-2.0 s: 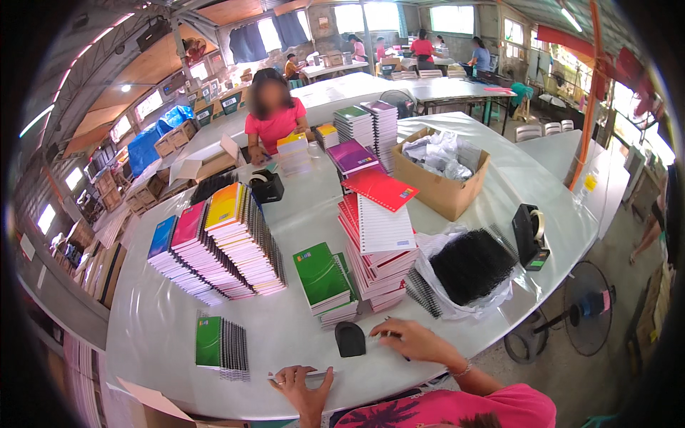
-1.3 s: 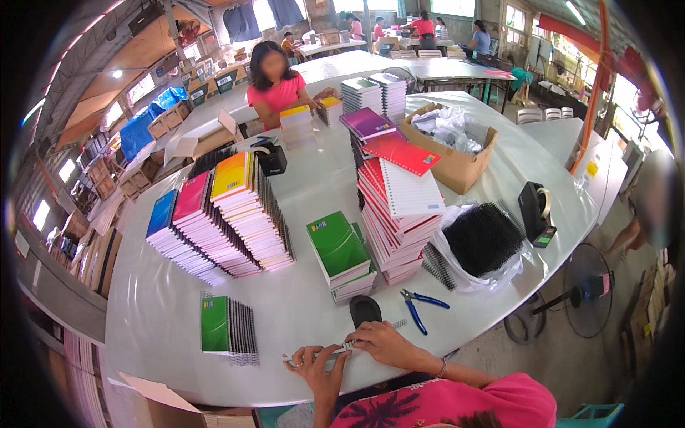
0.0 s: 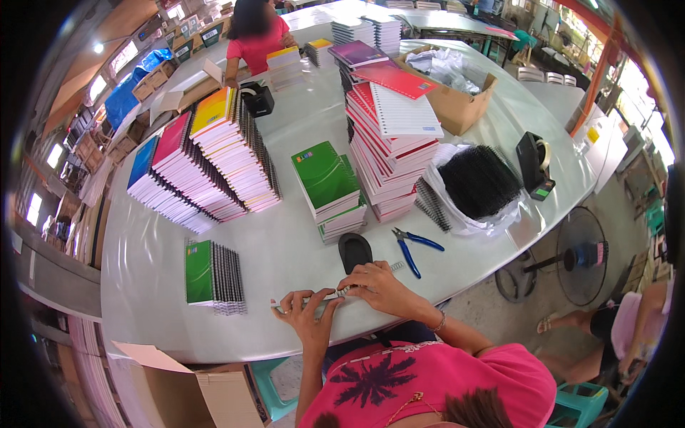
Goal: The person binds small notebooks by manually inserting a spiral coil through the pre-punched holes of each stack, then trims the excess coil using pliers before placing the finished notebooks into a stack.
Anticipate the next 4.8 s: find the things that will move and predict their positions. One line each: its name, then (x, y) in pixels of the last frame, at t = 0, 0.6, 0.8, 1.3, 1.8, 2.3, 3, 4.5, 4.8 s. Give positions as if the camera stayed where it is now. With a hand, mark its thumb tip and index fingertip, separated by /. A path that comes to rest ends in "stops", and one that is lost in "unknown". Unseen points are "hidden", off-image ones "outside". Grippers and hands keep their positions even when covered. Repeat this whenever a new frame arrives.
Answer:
black spiral coil: (370, 279) (370, 283) (370, 281) (366, 280) (365, 277) (362, 275) (367, 306) (360, 310) (359, 311)
black heel-shaped rubber pad: (355, 253) (355, 253) (355, 253) (355, 253) (355, 253) (355, 253) (357, 251) (350, 297) (346, 303)
left hand: (338, 301)/(329, 294) (336, 304)/(329, 293) (333, 300)/(326, 286) (334, 298)/(324, 283) (332, 301)/(323, 284) (333, 302)/(320, 284) (328, 306)/(322, 290) (332, 306)/(296, 284) (331, 307)/(300, 289)
right hand: (350, 293)/(342, 288) (347, 296)/(344, 294) (344, 295)/(343, 289) (337, 291)/(339, 283) (333, 296)/(335, 285) (327, 298)/(329, 290) (364, 274)/(358, 247) (351, 310)/(343, 289) (347, 321)/(340, 297)

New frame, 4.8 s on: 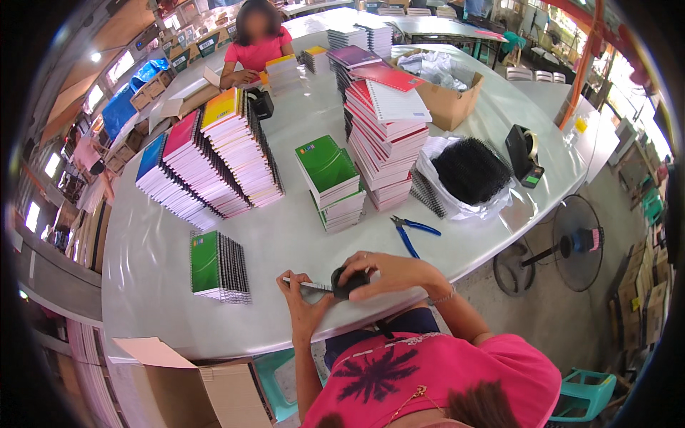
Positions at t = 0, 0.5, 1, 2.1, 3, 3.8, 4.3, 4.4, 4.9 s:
small green notebook: (318, 286) (327, 288) (327, 287) (342, 281) (345, 277) (351, 271) (352, 266) (353, 267) (238, 245)
black spiral coil: (362, 292) (361, 296) (359, 297) hidden (350, 272) (355, 263) (351, 257) (350, 259) (216, 237)
black heel-shaped rubber pad: (350, 281) (360, 264) (351, 287) (344, 269) (335, 255) (351, 245) stops
blue-handled cutting pliers: (409, 229) (409, 229) (409, 229) (409, 229) (409, 229) (370, 277) (342, 300) (351, 315) (398, 239)
left hand: (334, 295)/(303, 277) (343, 298)/(314, 279) (343, 297)/(306, 268) (330, 284)/(316, 268) (322, 276)/(316, 258) (334, 280)/(327, 272) (328, 289)/(326, 271) (330, 291)/(329, 273) (215, 269)/(201, 263)
right hand: (351, 301)/(343, 280) (356, 284)/(360, 263) (348, 303)/(345, 284) (342, 284)/(337, 269) (336, 266)/(331, 258) (372, 294)/(374, 264) (347, 316)/(347, 289) (348, 317)/(344, 299) (400, 251)/(403, 230)

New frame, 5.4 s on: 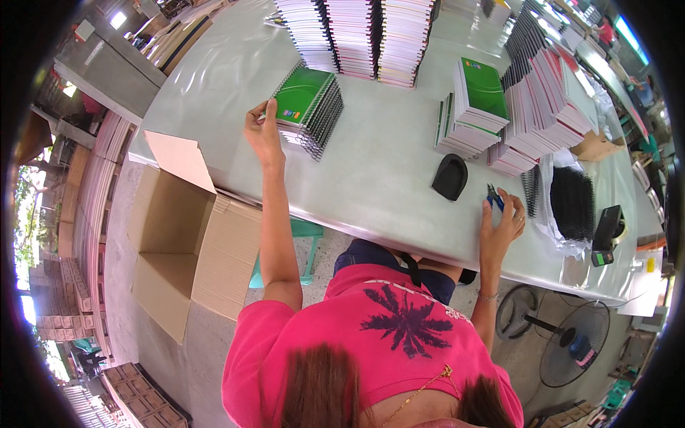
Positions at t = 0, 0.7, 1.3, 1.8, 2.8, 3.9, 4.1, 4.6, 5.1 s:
small green notebook: (485, 89) (485, 89) (485, 89) (481, 90) (401, 182) stops
black spiral coil: hidden hidden hidden hidden hidden hidden (527, 194) (468, 205) (470, 208)
left hand: (271, 101)/(269, 104) (268, 107)/(255, 108) (259, 129)/(246, 127) (314, 147)/(314, 146) (394, 181)/(411, 176) (429, 196)/(410, 181) (429, 198)/(412, 180) stops
right hand: (488, 205)/(503, 192) outside (513, 200)/(518, 177) (487, 124)/(484, 109) (562, 180)/(568, 172) (574, 177)/(575, 172) (518, 193)/(516, 182) (450, 202)/(452, 191) (449, 202)/(450, 194)

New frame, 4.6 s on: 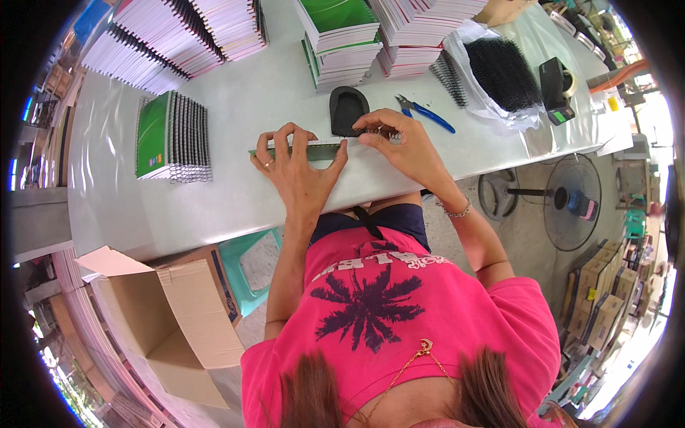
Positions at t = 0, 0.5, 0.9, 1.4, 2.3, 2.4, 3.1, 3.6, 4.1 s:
small green notebook: (298, 153) (298, 151) (299, 149) (299, 149) (309, 160) (308, 158) (315, 158) (317, 158) (308, 154)
black spiral coil: (383, 133) (387, 136) (378, 135) (382, 134) (377, 172) (366, 177) (382, 172) (382, 163) (370, 175)
black heel-shaped rubber pad: (349, 110) (349, 110) (349, 110) (349, 110) (350, 153) (350, 155) (364, 141) (366, 142) (352, 155)
left hand: (336, 148)/(312, 140) (338, 146)/(312, 138) (332, 151)/(310, 140) (328, 153)/(286, 139) (326, 165)/(279, 142) (327, 167)/(279, 143) (334, 164)/(292, 138) (336, 165)/(287, 128) (339, 167)/(277, 123)
right hand: (362, 141)/(358, 128) (360, 142)/(357, 133) (349, 139)/(354, 132) (339, 149)/(340, 142) (366, 172)/(359, 154) (375, 170)/(362, 154) (372, 175)/(360, 134) (374, 161)/(362, 145) (376, 178)/(350, 156)

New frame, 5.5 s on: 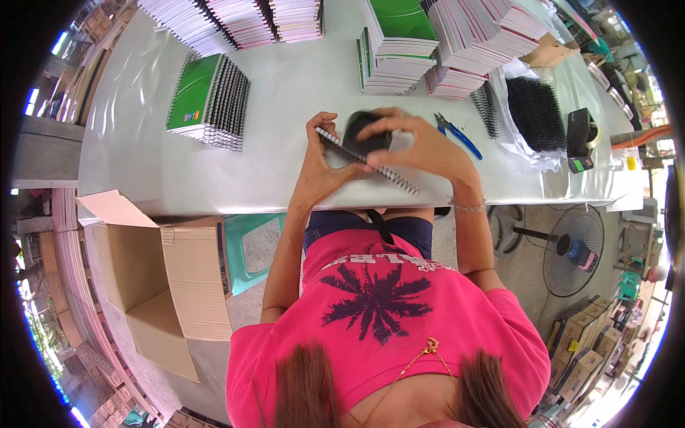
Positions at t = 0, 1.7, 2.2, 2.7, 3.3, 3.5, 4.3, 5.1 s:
small green notebook: (347, 151) (389, 147) (161, 71) (186, 98) (192, 89) stops
small green notebook: (402, 18) (402, 18) (402, 18) (402, 18) (402, 18) (412, 7) (416, 189) (320, 155)
black spiral coil: (371, 163) (391, 133) (157, 46) hidden hidden hidden hidden hidden
black heel-shaped rubber pad: (366, 134) (389, 118) stops
blue-handled cutting pliers: (453, 133) (379, 197) (460, 130) (460, 128) (472, 136) stops
left hand: (368, 169)/(331, 116) (353, 159)/(360, 139) (122, 76)/(124, 52) (211, 43)/(226, 47) (221, 44)/(233, 39) (244, 40)/(253, 37) (394, 159)/(408, 155) (359, 162)/(331, 147)
right hand: (372, 167)/(366, 142) (386, 186)/(367, 186) (457, 138)/(467, 120) (456, 137)/(466, 118) (418, 57)/(414, 30) (411, 53)/(402, 29) (466, 140)/(462, 127) (508, 90)/(520, 81)

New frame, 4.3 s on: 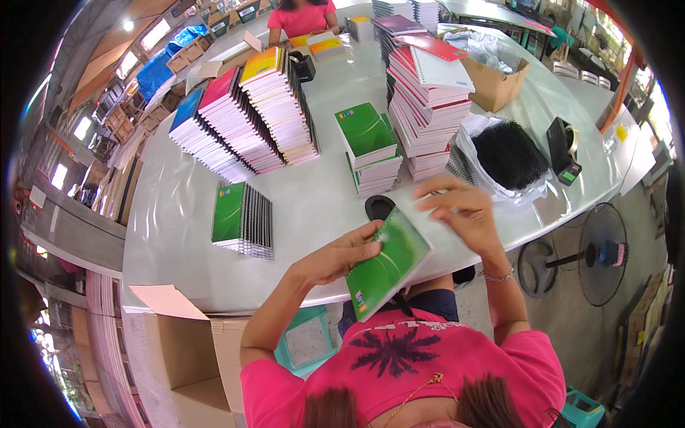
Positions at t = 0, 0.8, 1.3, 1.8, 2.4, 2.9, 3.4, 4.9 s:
small green notebook: (386, 263) (333, 253) (338, 252) (339, 250) (346, 252) (346, 248) (346, 249) (345, 254)
black spiral coil: hidden hidden hidden (491, 136) (422, 216) (404, 234) (407, 231) (399, 259)
left hand: (380, 246)/(396, 239) (368, 254)/(344, 246) (369, 247)/(345, 243) (370, 246)/(349, 243) (375, 246)/(356, 243) (379, 244)/(360, 239) (379, 247)/(359, 239) (360, 257)/(324, 236)
right hand: (428, 215)/(420, 207) (486, 143)/(492, 129) (486, 145)/(492, 131) (488, 137)/(488, 133) (412, 220)/(408, 214) (392, 237)/(391, 228) (388, 242)/(386, 232) (384, 243)/(370, 210)

